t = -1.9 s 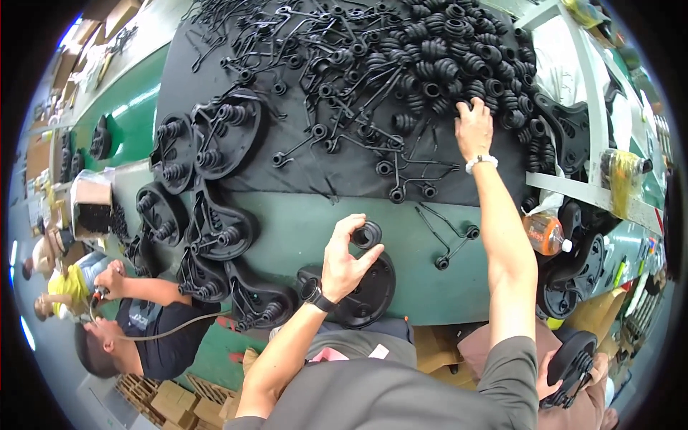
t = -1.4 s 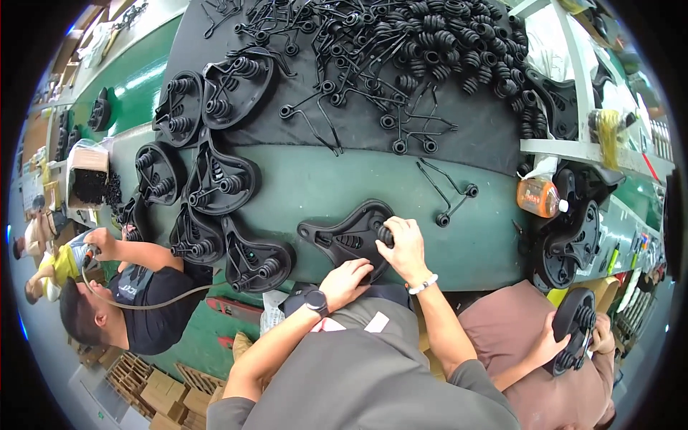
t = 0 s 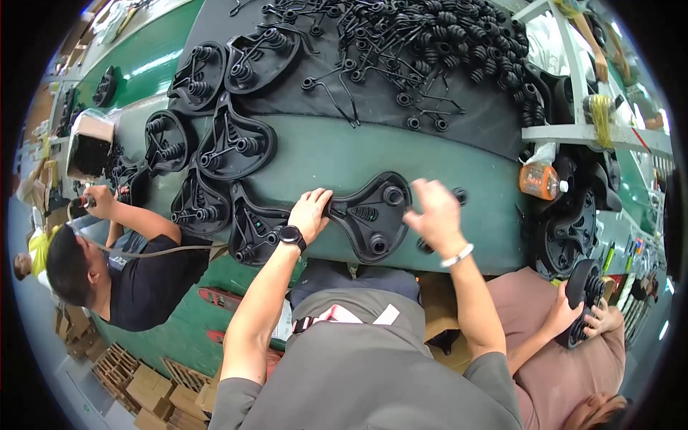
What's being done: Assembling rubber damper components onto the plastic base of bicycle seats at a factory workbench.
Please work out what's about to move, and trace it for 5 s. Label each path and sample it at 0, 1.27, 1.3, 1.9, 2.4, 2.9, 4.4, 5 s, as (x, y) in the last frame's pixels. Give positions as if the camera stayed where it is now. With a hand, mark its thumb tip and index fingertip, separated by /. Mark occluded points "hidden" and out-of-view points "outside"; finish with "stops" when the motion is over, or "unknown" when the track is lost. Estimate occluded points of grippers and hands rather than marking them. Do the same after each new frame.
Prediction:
black bicycle seat base: (368, 215) (376, 217) (377, 217) (377, 213) (379, 212) (374, 211) (177, 140) (150, 149)
black ribbed rubber damper: (377, 245) (374, 249) (374, 250) (379, 246) (384, 243) (382, 240) (167, 156) hidden
black ribbed rubber damper: (393, 196) (392, 198) (393, 199) (395, 198) (398, 197) (394, 190) (188, 134) hidden
black wire seat rail: (457, 198) (370, 226) (370, 227) (376, 216) (381, 209) (376, 202) (191, 128) (154, 146)
left hand: (325, 220)/(329, 191) (396, 209)/(386, 183) (396, 209)/(386, 184) (404, 200)/(392, 170) (370, 229)/(335, 213) (379, 218)/(351, 213) (219, 272)/(218, 267) (215, 250)/(213, 242)
right hand: (415, 208)/(419, 191) (365, 255)/(388, 240) (364, 255)/(386, 241) (373, 246)/(410, 228) (387, 229)/(409, 211) (397, 190)/(425, 173) (184, 129)/(219, 122) (160, 155)/(187, 134)

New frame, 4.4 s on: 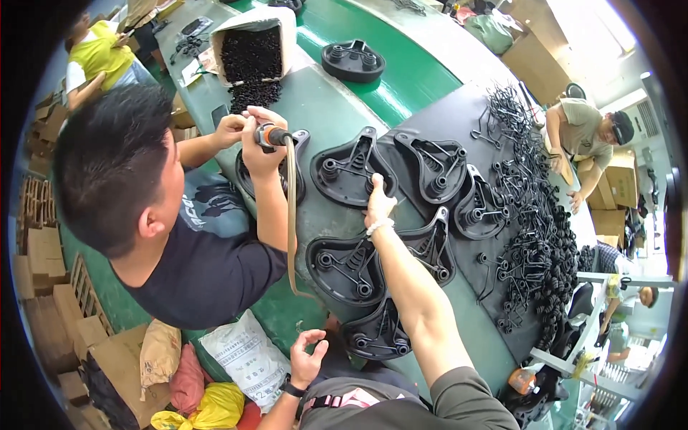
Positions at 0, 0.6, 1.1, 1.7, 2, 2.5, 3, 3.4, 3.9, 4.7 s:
black bicycle seat base: (353, 172) (360, 174) (369, 184) stops
black bicycle seat base: hidden hidden hidden (539, 412) (539, 412) (534, 409) (487, 371) (440, 352) (437, 355) (434, 356)
black bicycle seat base: hidden hidden hidden hidden hidden (506, 423) (506, 423) (506, 423) (495, 417) (470, 376)
left hand: (326, 341)/(321, 333) (344, 324)/(342, 313) (428, 372)/(427, 361) (411, 376)/(414, 364) (413, 372)/(416, 361) (414, 370)/(417, 358) (458, 375)/(447, 356) (414, 331)/(417, 318) (418, 338)/(414, 324) (423, 344)/(414, 330)
right hand: (372, 175)/(387, 196) (371, 195)/(387, 196) (446, 386)/(441, 387) (484, 384)/(481, 385) (512, 401)/(516, 413) (518, 401)/(518, 408) (440, 385)/(448, 380) (492, 413)/(482, 414) (475, 422)/(474, 415) (518, 359)/(518, 358)

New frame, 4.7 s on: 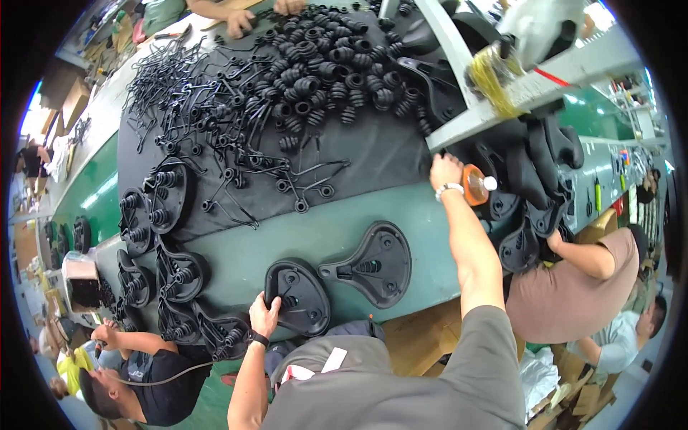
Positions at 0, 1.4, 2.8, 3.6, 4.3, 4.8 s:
black bicycle seat base: (374, 264) (374, 264) (381, 266) (382, 264) (361, 275) (361, 275)
black ribbed rubber damper: hidden (344, 275) (394, 251) (388, 244) hidden hidden
black ribbed rubber damper: hidden (409, 280) (383, 287) (385, 285) (385, 291) (385, 291)
left hand: (276, 298)/(265, 293) (346, 282)/(337, 259) (387, 252)/(393, 235) (382, 252)/(390, 231) (293, 296)/(267, 287) (289, 293)/(272, 286)
right hand: (439, 164)/(440, 162) (397, 284)/(409, 266) (369, 289)/(387, 276) (375, 287)/(392, 274) (327, 205)/(335, 185) (332, 168)/(343, 152)

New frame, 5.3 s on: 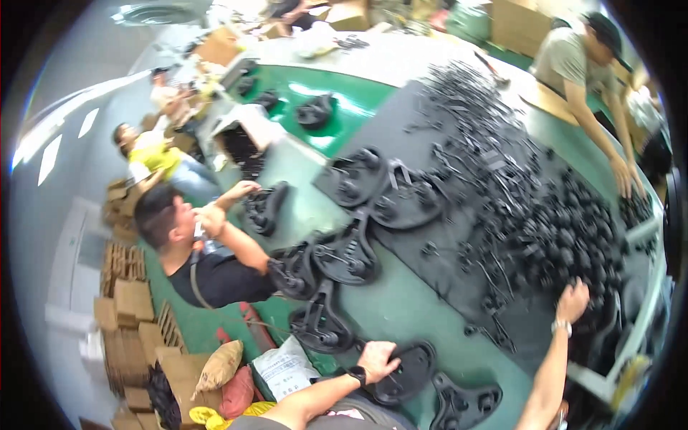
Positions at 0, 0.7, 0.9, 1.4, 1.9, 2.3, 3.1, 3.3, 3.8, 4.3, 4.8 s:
black bicycle seat base: (402, 371) (397, 368) (393, 366) (393, 366) (393, 364) (392, 361) (393, 362) (392, 362) (392, 367) (379, 365) (395, 363)
black ribbed rubber damper: hidden (492, 328) (430, 379) (377, 382) (393, 390) (395, 392) (394, 393) (394, 392) (384, 390) (384, 390) hidden
black ribbed rubber damper: hidden (507, 337) (447, 384) (413, 388) (433, 372) (425, 355) (420, 358) stops
black wire seat rail: (436, 265) (436, 265) (436, 265) (436, 265) (436, 265) (436, 265) (436, 265) (436, 265) (444, 261) (385, 325) (375, 361)
left hand: (399, 359)/(392, 348) (399, 358)/(394, 333) (422, 387)/(430, 355) (386, 386)/(386, 371) (395, 398)/(394, 389) (396, 398)/(405, 388) (392, 398)/(409, 385) (389, 396)/(407, 385) (390, 376)/(393, 359) (378, 335)/(377, 340) (363, 354)/(376, 336)
right hand: (569, 288)/(577, 277) (513, 331)/(505, 325) (457, 373)/(449, 366) (416, 387)/(419, 374) (431, 371)/(443, 359) (426, 359)/(435, 342) (415, 363)/(422, 357) (414, 365)/(421, 359) (444, 273)/(456, 272) (381, 355)/(395, 340) (388, 379)/(394, 368)

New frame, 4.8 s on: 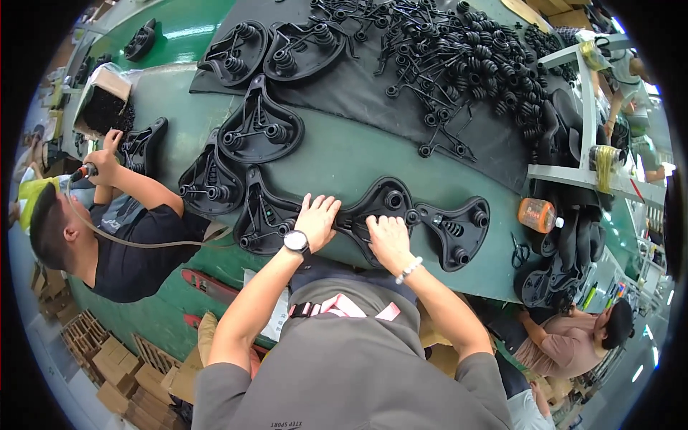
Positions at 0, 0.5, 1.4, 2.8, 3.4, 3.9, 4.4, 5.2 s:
black bicycle seat base: (371, 218) (377, 215) (379, 221) (368, 214) (368, 211) (369, 235) (240, 130) (201, 125)
black ribbed rubber damper: hidden hidden (375, 248) hidden hidden (400, 261) (324, 220) (207, 155)
black ribbed rubber damper: (394, 200) (391, 204) (399, 202) hidden hidden (382, 210) (241, 96) (202, 96)
black wire seat rail: (353, 224) (355, 216) (372, 230) hidden hidden (368, 241) (226, 134) (191, 123)
left hand: (332, 227)/(336, 200) (329, 230)/(338, 200) (393, 206)/(391, 187) (379, 192)/(372, 177) (362, 214)/(342, 191) (336, 281)/(318, 239) (244, 157)/(232, 150) (192, 145)/(191, 139)
right hand: (373, 240)/(373, 224) (354, 232)/(354, 212) (372, 253)/(382, 234) (360, 243)/(391, 225) (366, 238)/(392, 222) (411, 256)/(406, 233) (255, 165)/(294, 132) (201, 116)/(233, 89)

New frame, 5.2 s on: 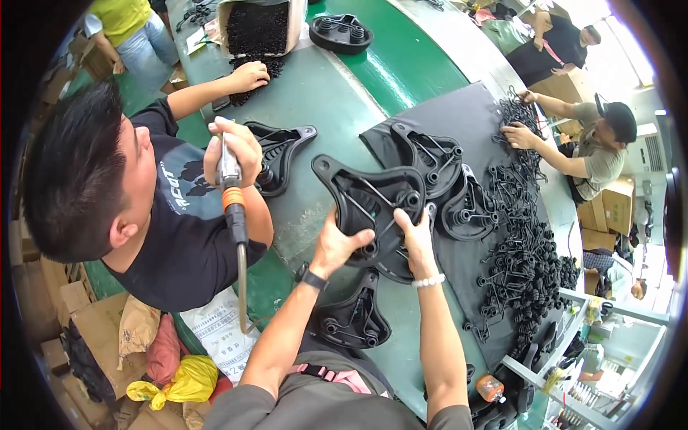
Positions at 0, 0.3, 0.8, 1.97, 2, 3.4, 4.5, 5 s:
black bicycle seat base: (374, 206) (355, 171) (330, 178) (353, 182) stops
black bicycle seat base: (444, 375) (444, 375) (444, 375) (423, 357) (420, 353) (420, 351) (428, 353) (421, 352)
black ribbed rubber damper: (369, 247) (353, 198) hidden hidden hidden hidden hidden hidden
black ribbed rubber damper: (412, 200) (390, 168) hidden hidden hidden hidden hidden hidden
black wire seat rail: (374, 201) (355, 166) hidden hidden hidden hidden hidden hidden
black wire seat rail: hidden hidden hidden hidden hidden (441, 398) (441, 358) (432, 363)
left hand: (374, 235)/(350, 204) (354, 183)/(335, 169) (318, 166)/(301, 160) (401, 346)/(422, 336) (397, 343)/(418, 332) (391, 340)/(412, 328) (391, 337)/(414, 320) (438, 347)/(440, 336)
right hand: (394, 213)/(415, 202) (377, 171)/(390, 186) (340, 174)/(354, 205) (441, 366)/(434, 364) (439, 362)/(433, 360) (450, 379)/(463, 373) (414, 361)/(432, 349) (410, 372)/(411, 364)

